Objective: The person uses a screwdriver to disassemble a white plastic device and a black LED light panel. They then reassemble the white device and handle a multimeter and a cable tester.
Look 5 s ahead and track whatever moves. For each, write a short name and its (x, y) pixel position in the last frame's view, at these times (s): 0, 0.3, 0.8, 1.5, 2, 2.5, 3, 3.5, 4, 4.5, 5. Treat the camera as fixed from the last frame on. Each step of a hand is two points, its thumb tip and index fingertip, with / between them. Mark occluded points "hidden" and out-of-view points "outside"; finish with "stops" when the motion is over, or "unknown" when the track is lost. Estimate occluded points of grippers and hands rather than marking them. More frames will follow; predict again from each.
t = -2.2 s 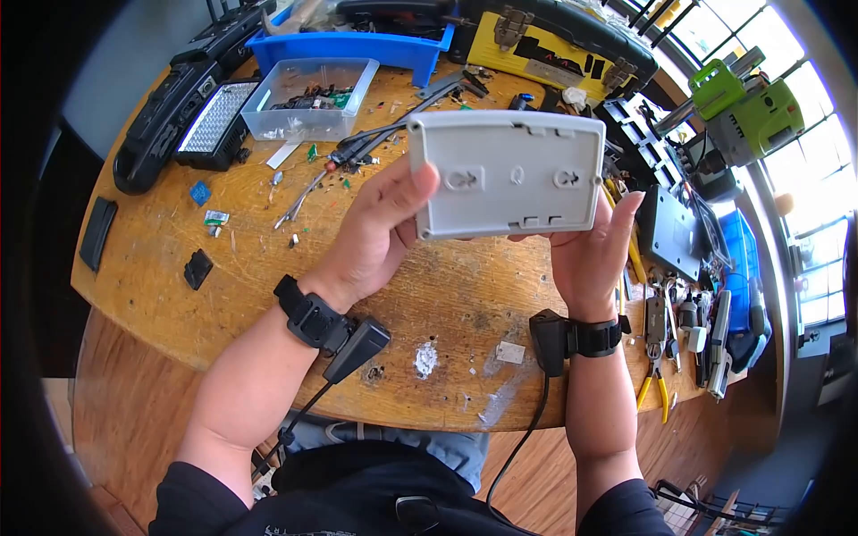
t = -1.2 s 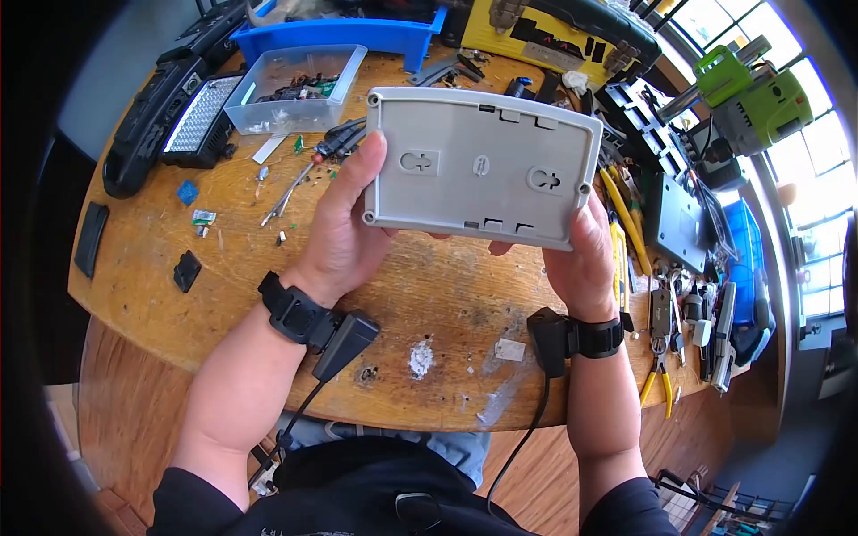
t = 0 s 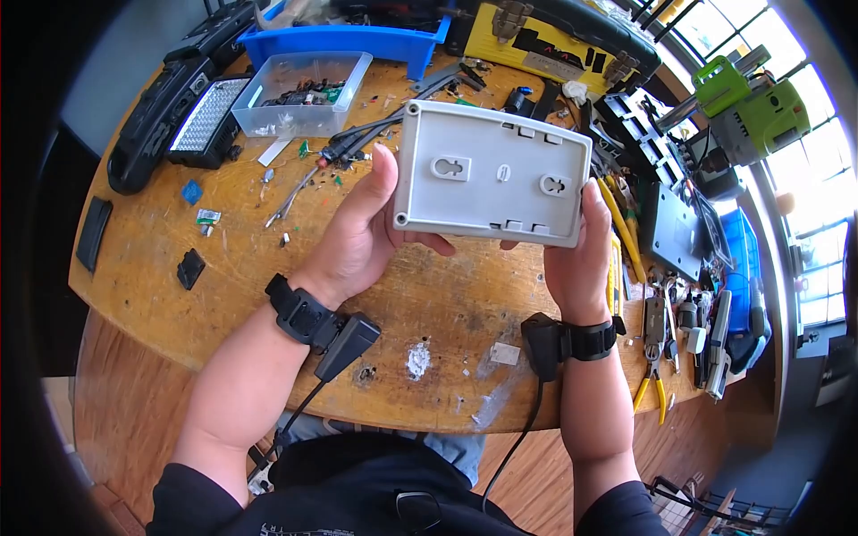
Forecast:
white plastic device housing with green circuit board: (488, 176) (496, 172) (492, 174) (485, 175) (482, 173) (482, 172) (484, 172) (448, 184) (418, 179) stops
white plastic back cover: (497, 173) (505, 171) (504, 173) (500, 174) (498, 172) (499, 173) (499, 171) (463, 172) (441, 142) (447, 149) (449, 149)
left hand: (375, 140)/(449, 152) (388, 144)/(468, 165) (394, 146)/(468, 167) (386, 150)/(474, 166) (387, 146)/(476, 164) (383, 145)/(472, 165) (383, 146)/(470, 162) (460, 266)/(470, 182) (419, 187)/(435, 142) (436, 200)/(444, 147) (435, 205)/(441, 149)
right hand: (592, 184)/(533, 170) (599, 182)/(541, 159) (592, 179)/(535, 162) (586, 179)/(534, 167) (581, 179)/(528, 166) (582, 178)/(522, 168) (586, 175)/(527, 164) (568, 185)/(504, 174) (543, 245)/(512, 155) (498, 262)/(511, 158) (494, 261)/(507, 163)

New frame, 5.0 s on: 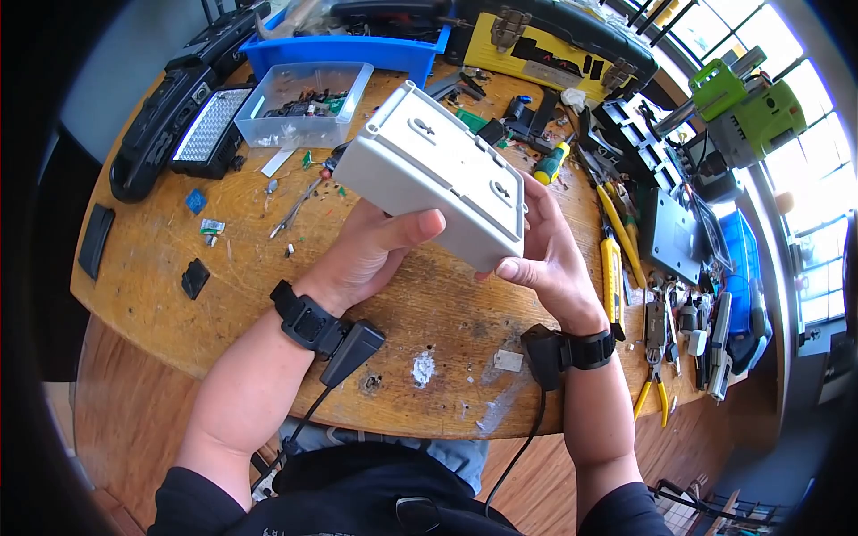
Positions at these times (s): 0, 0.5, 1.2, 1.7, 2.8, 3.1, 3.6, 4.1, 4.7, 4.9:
right hand: (498, 271)/(508, 173) (499, 266)/(512, 173) (500, 267)/(514, 172) (497, 265)/(516, 170) (500, 263)/(514, 174) (499, 262)/(514, 172) (500, 262)/(515, 174) (502, 261)/(517, 173) (510, 260)/(526, 164) unknown

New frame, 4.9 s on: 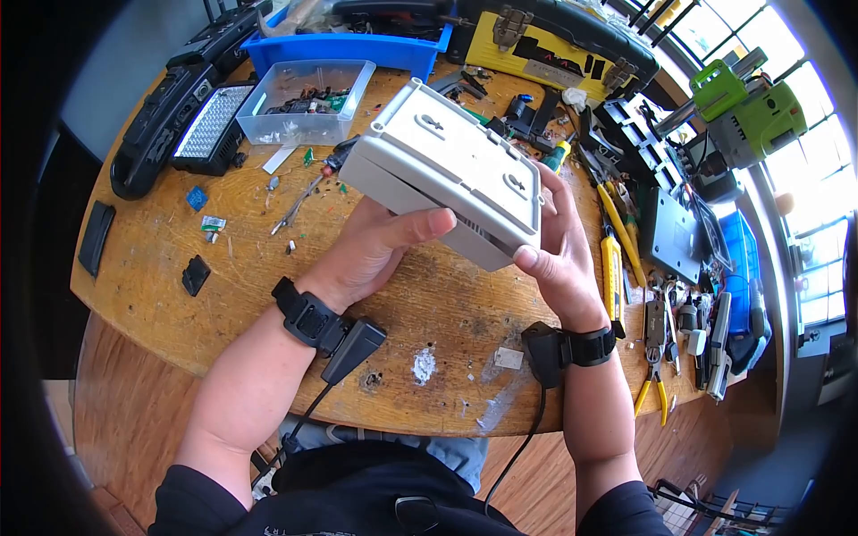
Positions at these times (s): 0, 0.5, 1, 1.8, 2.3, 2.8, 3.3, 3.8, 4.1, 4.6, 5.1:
white plastic device housing with green circuit board: (432, 194) (431, 195) (431, 195) (428, 182) (433, 186) (433, 184) (431, 181) (432, 179) (433, 180) (432, 179) (417, 153)
white plastic back cover: (462, 156) (462, 156) (462, 155) (520, 126) (611, 125) (609, 143) (601, 179) stops

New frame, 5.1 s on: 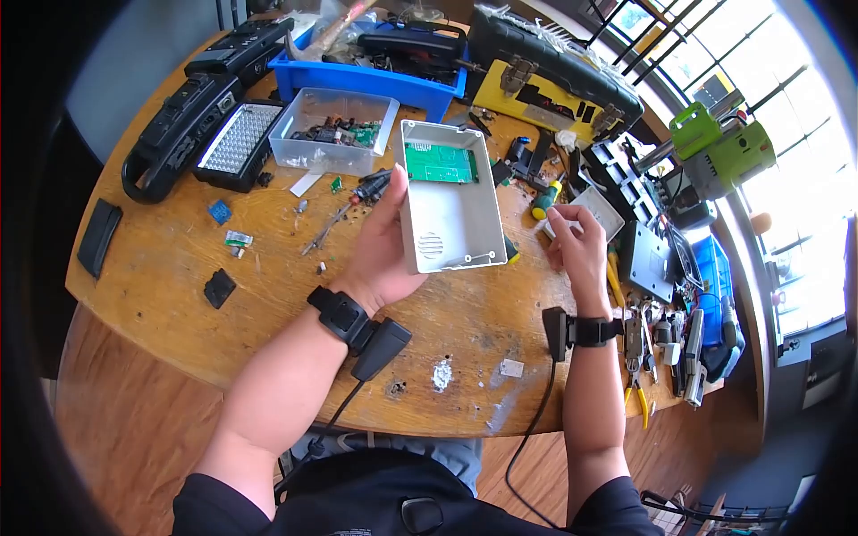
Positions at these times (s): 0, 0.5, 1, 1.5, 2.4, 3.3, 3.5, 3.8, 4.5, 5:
white plastic device housing with green circuit board: (450, 196) (447, 191) (403, 169) (412, 173) (419, 175) (424, 179) stops
large dark green and yellow screwdriver: (509, 249) (509, 249) (509, 249) (509, 249) (555, 153) (752, 339) (743, 343) (734, 353) (730, 401) (703, 410)
small yellow and green screwdriver: (547, 198) (550, 195) (593, 182) (562, 185) hidden (550, 193) stops
left hand: (392, 163)/(456, 163) (390, 159)/(461, 164) (343, 143)/(437, 142) (345, 142)/(441, 145) (348, 142)/(440, 145) (354, 144)/(443, 147) (352, 144)/(442, 148) (364, 144)/(447, 145) (359, 144)/(443, 143) (352, 149)/(441, 151)
right hand: (555, 209)/(553, 220) (540, 192)/(565, 204) (601, 180)/(606, 192) (546, 194)/(576, 188) (552, 186)/(556, 179) (720, 385)/(765, 319) (707, 380)/(741, 326) (698, 376)/(720, 336) (696, 399)/(714, 377) (687, 414)/(719, 389)

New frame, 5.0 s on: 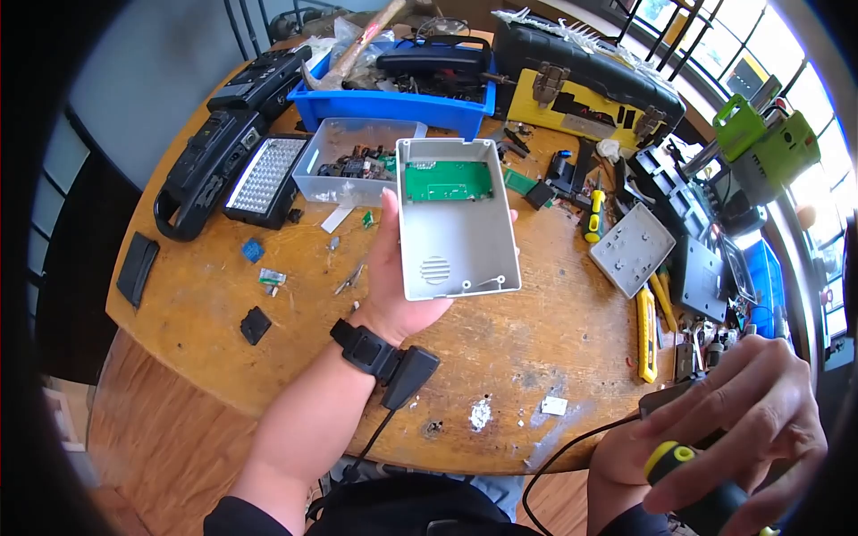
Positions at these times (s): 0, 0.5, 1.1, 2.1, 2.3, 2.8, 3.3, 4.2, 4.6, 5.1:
white plastic device housing with green circuit board: (457, 217) (457, 216) (456, 216) (483, 277) (485, 279) (486, 278) (485, 275) stops
large dark green and yellow screwdriver: (724, 509) (727, 507) (734, 510) (694, 257) (681, 262) (675, 274) (655, 274) (629, 268) (626, 261) (620, 261)
left hand: (371, 189)/(471, 180) (378, 185)/(471, 172) (378, 184)/(475, 174) (425, 309)/(492, 243) stops
right hand: (707, 510)/(733, 518) (722, 499)/(728, 517) (725, 499)/(727, 520) (723, 289)/(734, 240) (719, 302)/(734, 245) (717, 312)/(732, 251) (702, 302)/(712, 259) (716, 278)/(693, 234) (676, 277)/(705, 205) (688, 238)/(685, 221)

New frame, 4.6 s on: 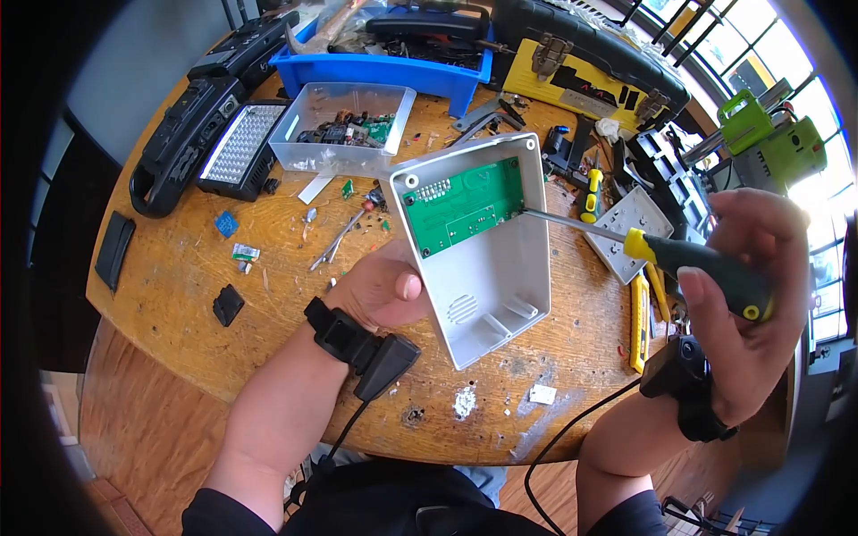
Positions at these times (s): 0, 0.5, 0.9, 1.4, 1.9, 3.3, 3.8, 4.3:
white plastic device housing with green circuit board: (472, 244) (474, 247) (497, 268) (493, 276) (457, 241) (469, 248) stops
large dark green and yellow screwdriver: (656, 251) (651, 249) (644, 266) (728, 278) (723, 194) (587, 281) (581, 283) (588, 289)
left hand: (406, 286)/(479, 206) (419, 293)/(491, 219) (449, 308)/(502, 235) (419, 289)/(507, 246) (385, 186)/(507, 200) (399, 206)/(490, 185) (433, 229)/(486, 182) (444, 236)/(485, 184)
right hand: (698, 273)/(731, 195) (713, 230)/(707, 210) (685, 257)/(717, 204) (791, 253)/(772, 231) (734, 223)/(694, 192) (596, 298)/(602, 275) (604, 293)/(592, 281) (603, 315)/(598, 283)

